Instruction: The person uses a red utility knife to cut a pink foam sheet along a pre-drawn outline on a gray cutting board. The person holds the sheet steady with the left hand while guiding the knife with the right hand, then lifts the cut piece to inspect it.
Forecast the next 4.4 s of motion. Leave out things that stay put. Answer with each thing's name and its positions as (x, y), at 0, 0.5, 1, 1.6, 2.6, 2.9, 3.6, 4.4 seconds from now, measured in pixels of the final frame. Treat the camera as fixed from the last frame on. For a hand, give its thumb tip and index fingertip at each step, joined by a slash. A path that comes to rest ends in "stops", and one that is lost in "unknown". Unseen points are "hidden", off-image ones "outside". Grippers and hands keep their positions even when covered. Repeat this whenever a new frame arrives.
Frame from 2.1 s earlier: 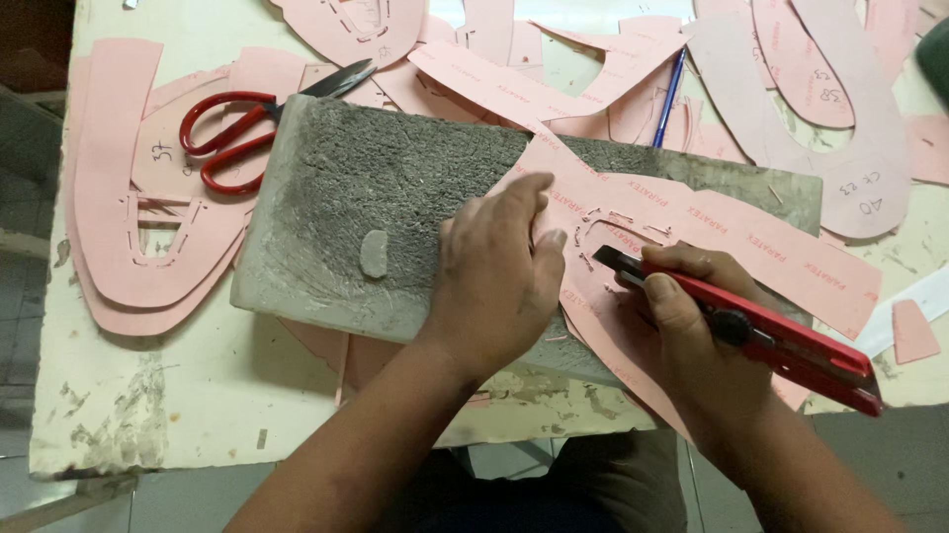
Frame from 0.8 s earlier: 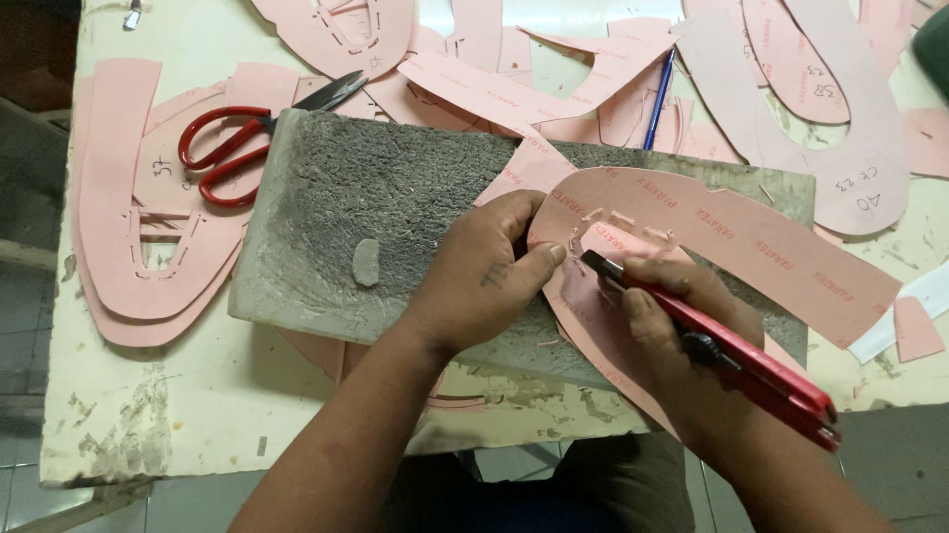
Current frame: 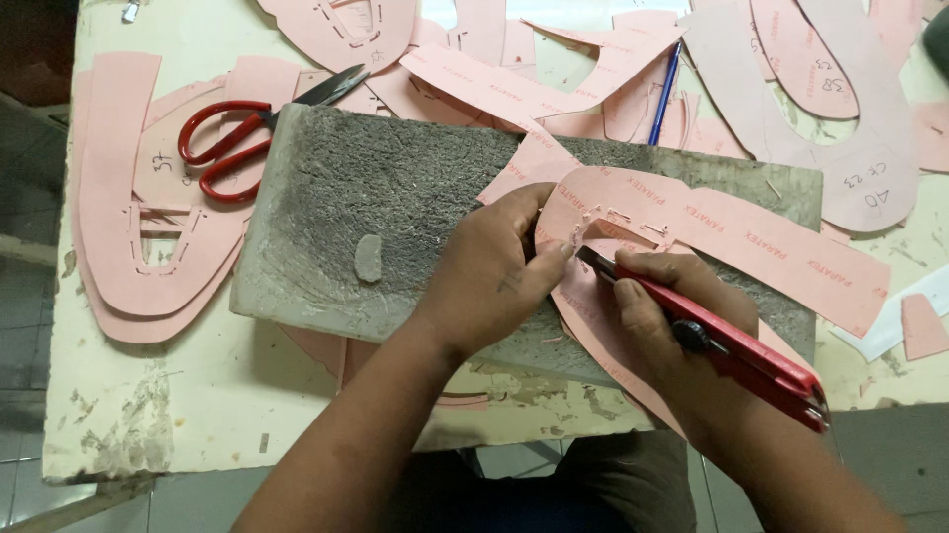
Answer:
red utility knife: (707, 332) (693, 336) (693, 345) (698, 351) (712, 358) (701, 355) (725, 359) (749, 352)
pink U-shaped foam pattern piece: (661, 203) (663, 203) (662, 204) (663, 204) (679, 202) (673, 200) (682, 199) (674, 194)
left hand: (564, 247)/(563, 204) (560, 247)/(545, 174) (555, 243)/(547, 173) (557, 246)/(556, 180) (559, 249)/(567, 218) (561, 246)/(561, 221) (558, 240)/(559, 198) (568, 248)/(542, 166)
right hand: (622, 296)/(620, 269) (615, 301)/(616, 269) (614, 305)/(617, 278) (618, 309)/(619, 281) (639, 313)/(647, 281) (622, 322)/(621, 281) (643, 312)/(641, 284) (658, 314)/(660, 282)

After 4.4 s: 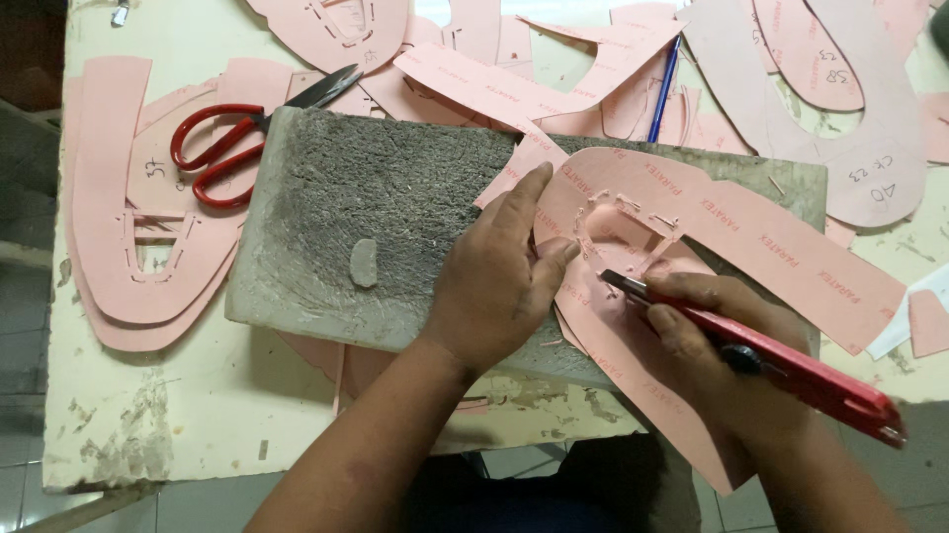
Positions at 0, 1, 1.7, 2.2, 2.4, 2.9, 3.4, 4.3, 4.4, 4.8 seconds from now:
red utility knife: (753, 352) (735, 369) (736, 350) (726, 359) (722, 364) (729, 367) (724, 377) (736, 360) (738, 357) (743, 348)
left hand: (567, 249)/(540, 165) (554, 233)/(544, 183) (564, 257)/(549, 188) (563, 255)/(555, 185) (564, 251)/(560, 185) (561, 253)/(556, 194) (559, 254)/(551, 191) (561, 263)/(538, 165) stops
right hand: (659, 314)/(662, 282) (643, 321)/(646, 293) (647, 314)/(649, 281) (642, 319)/(640, 292) (639, 325)/(641, 293) (645, 322)/(645, 294) (637, 326)/(645, 300) (642, 322)/(644, 291) (648, 315)/(649, 284) (647, 312)/(647, 282)

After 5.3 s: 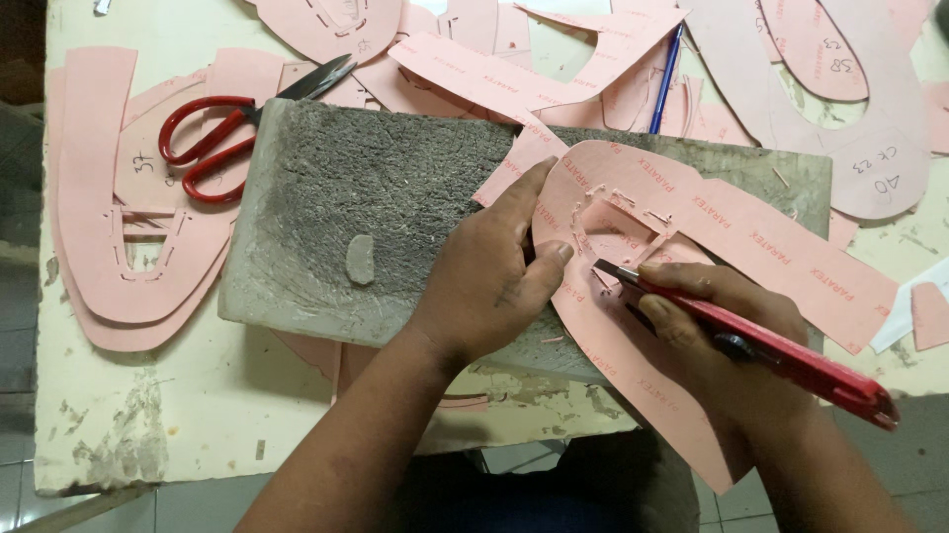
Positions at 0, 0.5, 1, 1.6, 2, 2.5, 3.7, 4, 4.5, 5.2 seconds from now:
red utility knife: (747, 338) (745, 341) (736, 346) (747, 333) (738, 343) (731, 350) (739, 353) (741, 363) (745, 364) (737, 352)
left hand: (563, 252)/(545, 157) (565, 254)/(544, 160) (561, 255)/(543, 160) (563, 248)/(549, 158) (559, 250)/(547, 154) (557, 252)/(543, 159) (552, 252)/(537, 159) (554, 243)/(541, 145) (551, 244)/(541, 154) (556, 252)/(544, 192)
right hand: (652, 310)/(655, 278) (649, 306)/(649, 278) (640, 307)/(639, 278) (652, 304)/(653, 277) (642, 314)/(640, 285) (639, 316)/(642, 288) (640, 319)/(645, 287) (635, 328)/(637, 293) (641, 328)/(643, 300) (646, 311)/(644, 279)

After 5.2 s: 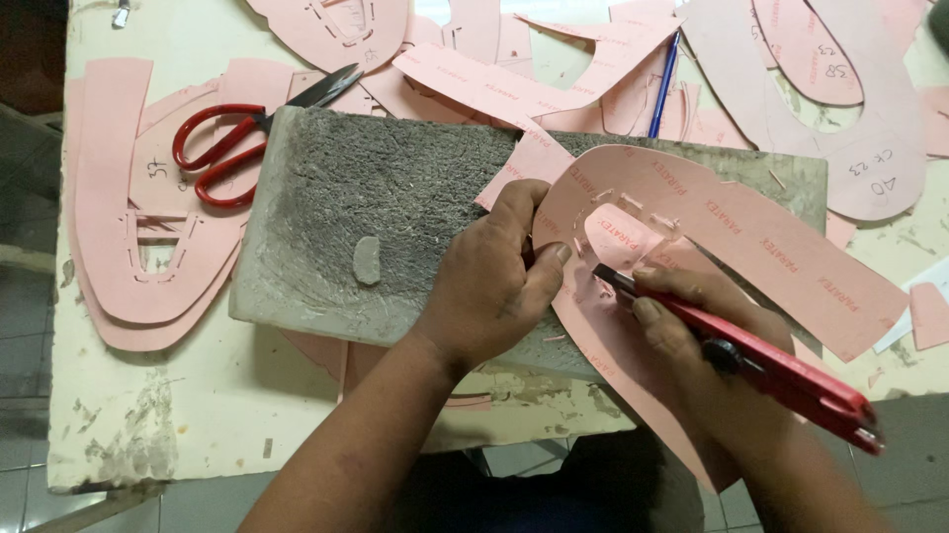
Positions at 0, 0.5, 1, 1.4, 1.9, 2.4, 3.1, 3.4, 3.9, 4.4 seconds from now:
red utility knife: (737, 351) (731, 350) (725, 369) (733, 369) (733, 363) (724, 366) (730, 369) (739, 389) (826, 391) (738, 373)
pink U-shaped foam pattern piece: (676, 188) (671, 191) (670, 192) (675, 188) (673, 185) (674, 186) (674, 185) (680, 183) (678, 170) (648, 183)
left hand: (558, 253)/(545, 194) (558, 252)/(545, 187) (557, 251)/(548, 194) (558, 248)/(557, 199) (553, 248)/(550, 199) (553, 249)/(550, 199) (552, 247)/(552, 202) (552, 247)/(552, 205) (542, 238)/(539, 201) (540, 203)/(543, 134)
right hand: (646, 311)/(645, 279) (640, 312)/(643, 283) (638, 332)/(632, 297) (641, 322)/(635, 291) (641, 321)/(642, 290) (632, 318)/(634, 294) (640, 322)/(642, 297) (658, 329)/(664, 303) (740, 323)/(763, 294) (650, 342)/(641, 315)

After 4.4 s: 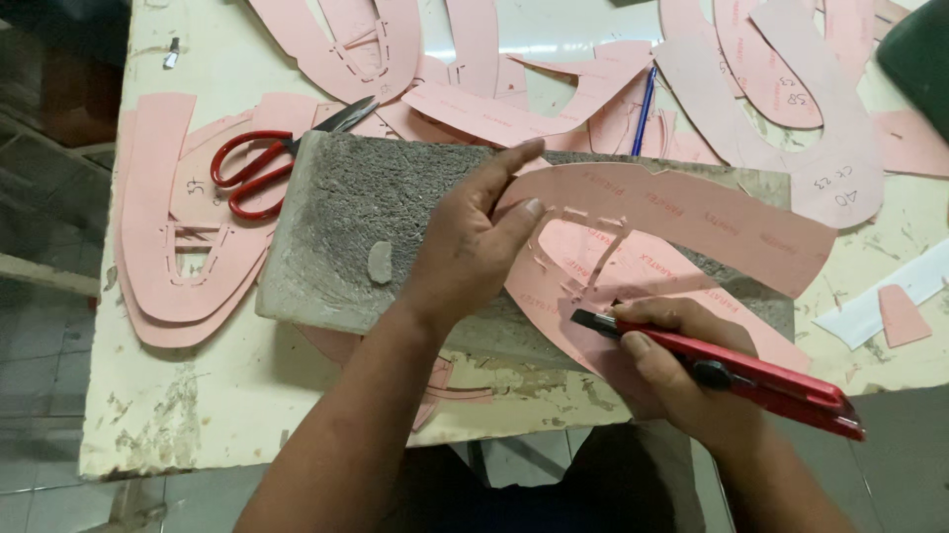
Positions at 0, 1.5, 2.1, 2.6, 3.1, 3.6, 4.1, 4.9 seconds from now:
red utility knife: (722, 369) (762, 315) (733, 309) (727, 312) (752, 288) (746, 296) (757, 275) (758, 284)
pink U-shaped foam pattern piece: (630, 194) (641, 180) (629, 177) (631, 178) (637, 180) (638, 181) stops
left hand: (534, 213)/(536, 153) (585, 236)/(597, 185) (585, 244)/(576, 188) (586, 240)/(574, 188) (584, 240)/(586, 184) (588, 241)/(580, 189) (588, 239)/(585, 186) (588, 241)/(589, 192)
right hand: (640, 343)/(631, 317) (676, 283)/(674, 256) (651, 282)/(649, 255) (647, 286)/(640, 260) (664, 273)/(650, 252) (659, 278)/(647, 259) (665, 278)/(649, 259) (661, 286)/(649, 268)

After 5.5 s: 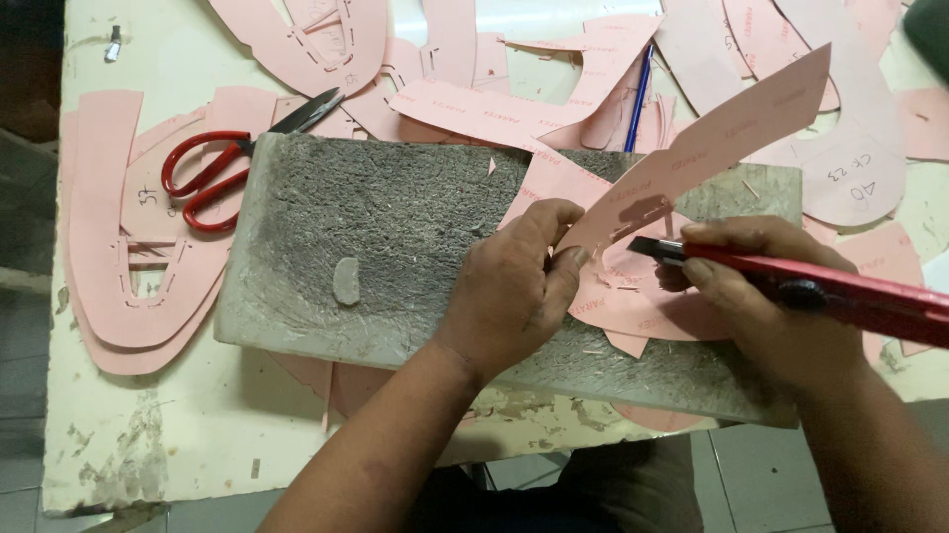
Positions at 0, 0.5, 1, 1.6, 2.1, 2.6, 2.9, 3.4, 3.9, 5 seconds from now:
red utility knife: (801, 286) (763, 327) (725, 359) (747, 354) (757, 338) (768, 325) (770, 321) (767, 336) (817, 362) (735, 333)
pink U-shaped foam pattern piece: (641, 187) (624, 180) (623, 182) (633, 187) (635, 189) (637, 189) (637, 188) (655, 190) (667, 190) (654, 206)
left hand: (579, 251)/(575, 214) (578, 255)/(575, 194) (581, 251)/(575, 194) (580, 250)/(579, 199) (582, 250)/(578, 206) (584, 247)/(582, 199) (579, 250)/(579, 206) (583, 241)/(583, 207) (583, 238)/(580, 216) (571, 289)/(568, 261)
right hand: (698, 263)/(694, 236) (663, 292)/(661, 266) (638, 304)/(641, 281) (653, 315)/(651, 281) (656, 314)/(655, 283) (658, 313)/(654, 283) (650, 316)/(651, 291) (652, 324)/(642, 292) (711, 319)/(710, 290) (648, 300)/(646, 271)

